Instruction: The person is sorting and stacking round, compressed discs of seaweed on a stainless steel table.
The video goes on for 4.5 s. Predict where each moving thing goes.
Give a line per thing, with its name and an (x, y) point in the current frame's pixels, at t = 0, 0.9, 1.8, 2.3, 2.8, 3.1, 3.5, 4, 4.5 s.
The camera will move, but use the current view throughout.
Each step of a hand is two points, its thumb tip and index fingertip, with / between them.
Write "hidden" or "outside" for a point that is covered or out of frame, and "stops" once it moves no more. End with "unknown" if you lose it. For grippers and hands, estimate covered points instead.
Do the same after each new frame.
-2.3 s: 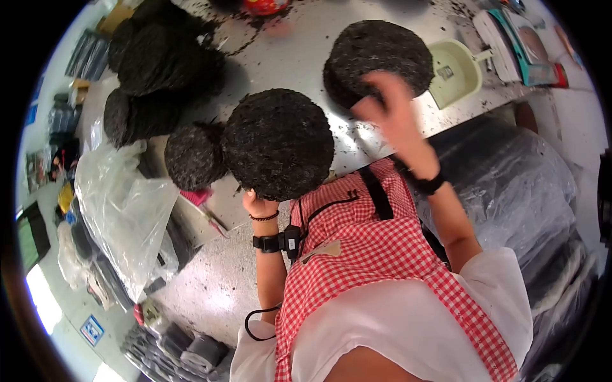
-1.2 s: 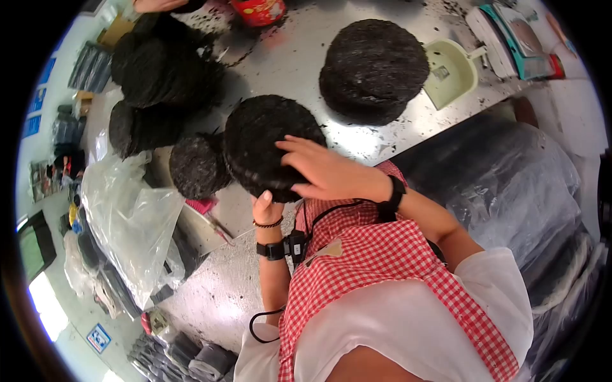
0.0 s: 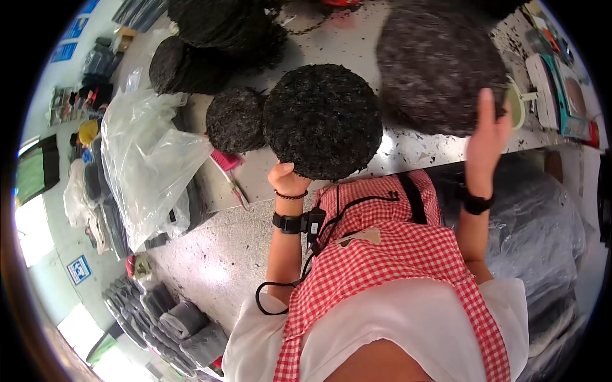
short stack of seaweed discs: (236, 119) (265, 124) (339, 154) (328, 142) (323, 137) (320, 132) (335, 120) hidden hidden
handful of seaweed discs: (322, 121) (440, 70) hidden hidden hidden hidden hidden hidden hidden
handful of seaweed discs: hidden hidden (317, 88) (337, 112) (463, 64) hidden hidden hidden hidden
handful of seaweed discs: hidden hidden hidden hidden hidden hidden (297, 130) (294, 121) (313, 112)
left hand: (287, 166)/(296, 128) (266, 122)/(250, 110) (299, 133)/(284, 104) (287, 129)/(295, 109) (304, 142)/(287, 145) (298, 133)/(279, 136) (293, 138)/(291, 127) (279, 157)/(280, 132) (279, 156)/(290, 123)
right hand: (491, 86)/(493, 83) (485, 93)/(480, 84) (423, 100)/(430, 85) (398, 123)/(389, 113) (507, 89)/(525, 88) (441, 116)/(443, 107) (314, 182)/(324, 144) (340, 127)/(342, 105) (371, 135)/(383, 106)

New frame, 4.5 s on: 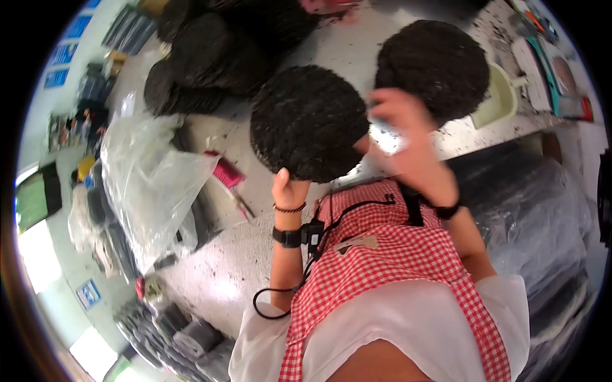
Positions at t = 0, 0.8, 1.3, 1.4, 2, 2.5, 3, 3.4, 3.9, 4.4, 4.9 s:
handful of seaweed discs: (309, 123) (304, 124) (311, 123) (309, 123) (307, 117) (316, 116) (314, 119) (307, 124) (304, 124) (300, 134) (288, 117)
left hand: (280, 170)/(288, 136) (275, 175)/(284, 139) (303, 176)/(299, 143) (304, 176)/(300, 143) (282, 172)/(291, 131) (309, 172)/(301, 135) (287, 169)/(293, 133) (304, 188)/(305, 144) (287, 184)/(293, 146) (289, 189)/(292, 149) (263, 154)/(269, 134)
right hand: (367, 141)/(377, 112) (479, 69)/(500, 63) (330, 183)/(333, 132) (328, 183)/(327, 132) (507, 74)/(516, 68) (339, 163)/(338, 138) (475, 81)/(485, 67) (329, 178)/(330, 148) (484, 71)/(510, 65) (315, 198)/(310, 145) (471, 54)/(483, 48)

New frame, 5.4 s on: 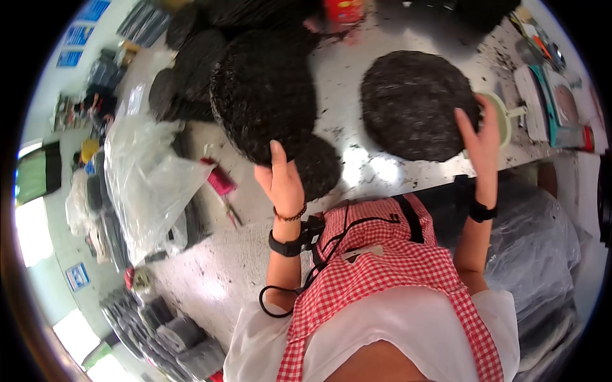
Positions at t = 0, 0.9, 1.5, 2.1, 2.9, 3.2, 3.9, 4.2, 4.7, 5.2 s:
tall stack of seaweed discs: (419, 105) (374, 115) (374, 99) (374, 105) (389, 111) (399, 85) (236, 103) (225, 126) (221, 123) (201, 132)
large clear plastic bag: (153, 183) (153, 183) (153, 183) (153, 183) (153, 183) (153, 183) (153, 183) (157, 205) (147, 215) (145, 199)
left hand: (281, 144)/(275, 130) (330, 81)/(331, 78) (282, 71)/(301, 72) (292, 67)/(309, 73) (347, 100)/(322, 97) (335, 93)/(309, 89) (224, 172)/(233, 167) (188, 186)/(195, 187) (167, 234)/(166, 241) (235, 215)/(231, 217)
right hand: (460, 108)/(476, 93) (450, 109)/(436, 105) (458, 71)/(449, 72) (443, 58)/(433, 65) (448, 85)/(446, 82) (473, 100)/(474, 84) (192, 201)/(158, 187) (209, 169)/(174, 160) (204, 166)/(171, 158) (187, 175)/(160, 168)

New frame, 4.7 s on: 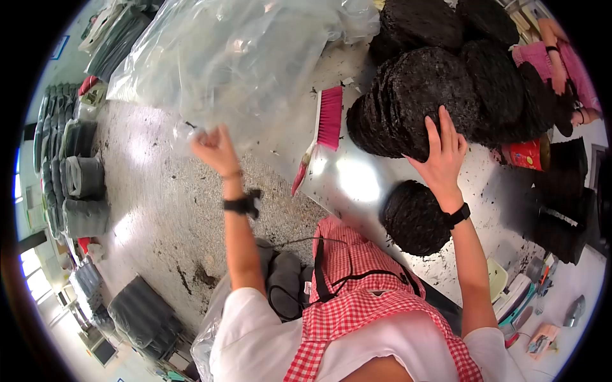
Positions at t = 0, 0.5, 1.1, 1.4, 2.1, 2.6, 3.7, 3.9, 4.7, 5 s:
tall stack of seaweed discs: (413, 105) (381, 76) (398, 70) (399, 86) stops
short stack of seaweed discs: (417, 218) (417, 218) (417, 218) (417, 218) (436, 229) (431, 226) (444, 245) (452, 247) (467, 256) hidden
round seaweed disc: hidden hidden hidden hidden hidden hidden (494, 271) (471, 255) hidden hidden
round seaweed disc: hidden hidden hidden hidden hidden hidden hidden hidden (466, 245) (468, 262)
pink hand brush: (320, 134) (318, 140) (358, 218) (494, 220) (491, 303) (508, 293) stops
large clear plastic bag: (229, 69) (260, 58) stops
left hand: (224, 123)/(207, 127) (305, 175)/(297, 169) (357, 261)/(348, 257) (470, 266)/(469, 258) (442, 238)/(452, 221) (440, 228)/(420, 209) (437, 256)/(439, 237) (444, 256)/(450, 241) (445, 252)/(448, 237) (445, 260)/(451, 244)
right hand: (412, 152)/(429, 114) (385, 128)/(395, 86) (472, 194)/(505, 183) (445, 292)/(447, 264) (474, 308)/(471, 312) (490, 286)/(495, 284) (494, 294)/(493, 287) (474, 275)/(477, 280) (473, 260)/(469, 262) (472, 275)/(480, 279)

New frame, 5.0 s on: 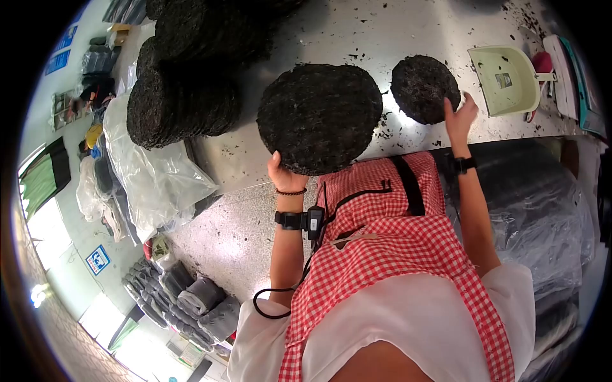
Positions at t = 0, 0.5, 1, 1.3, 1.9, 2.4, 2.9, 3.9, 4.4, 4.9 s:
handful of seaweed discs: (315, 119) (331, 113) (334, 105) (337, 93) (338, 95) (315, 111) (321, 117) (321, 115) (328, 110) (339, 104)
left hand: (273, 152)/(284, 127) (289, 140)/(303, 113) (317, 128)/(318, 103) (347, 142)/(329, 103) (344, 130)/(326, 102) (279, 152)/(283, 122) (296, 152)/(297, 122) (293, 152)/(295, 119) (318, 148)/(318, 116) (338, 150)/(338, 116)
right hand: (446, 96)/(465, 90) (356, 163)/(356, 130) (352, 157)/(359, 116) (337, 134)/(356, 101) (356, 128)/(361, 103) (425, 94)/(432, 78) (422, 101)/(424, 93) (457, 98)/(466, 94) (328, 165)/(343, 124) (350, 118)/(351, 111)

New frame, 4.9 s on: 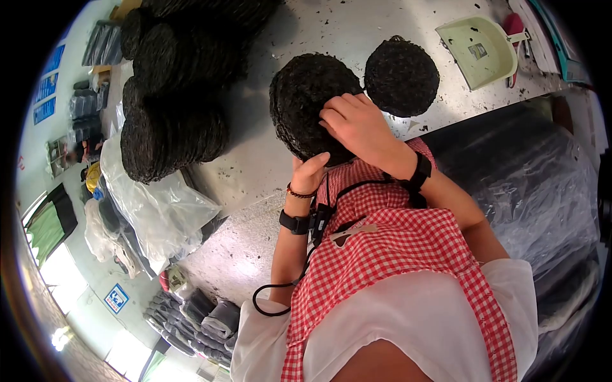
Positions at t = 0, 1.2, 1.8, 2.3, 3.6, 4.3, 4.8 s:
short stack of seaweed discs: hidden hidden hidden (324, 105) (293, 126) (313, 114) (307, 123)
handful of seaweed discs: (316, 108) (323, 110) (317, 113) (404, 73) hidden hidden hidden
left hand: (323, 153)/(318, 120) (323, 154)/(317, 122) (287, 135)/(289, 121) (316, 112)/(281, 106) (287, 163)/(276, 128) (305, 154)/(299, 122) (275, 156)/(279, 128)
right hand: (329, 120)/(328, 112) (339, 169)/(334, 111) (419, 90)/(435, 65) (424, 81)/(439, 75) (315, 164)/(316, 132) (317, 173)/(322, 131) (426, 80)/(423, 72)

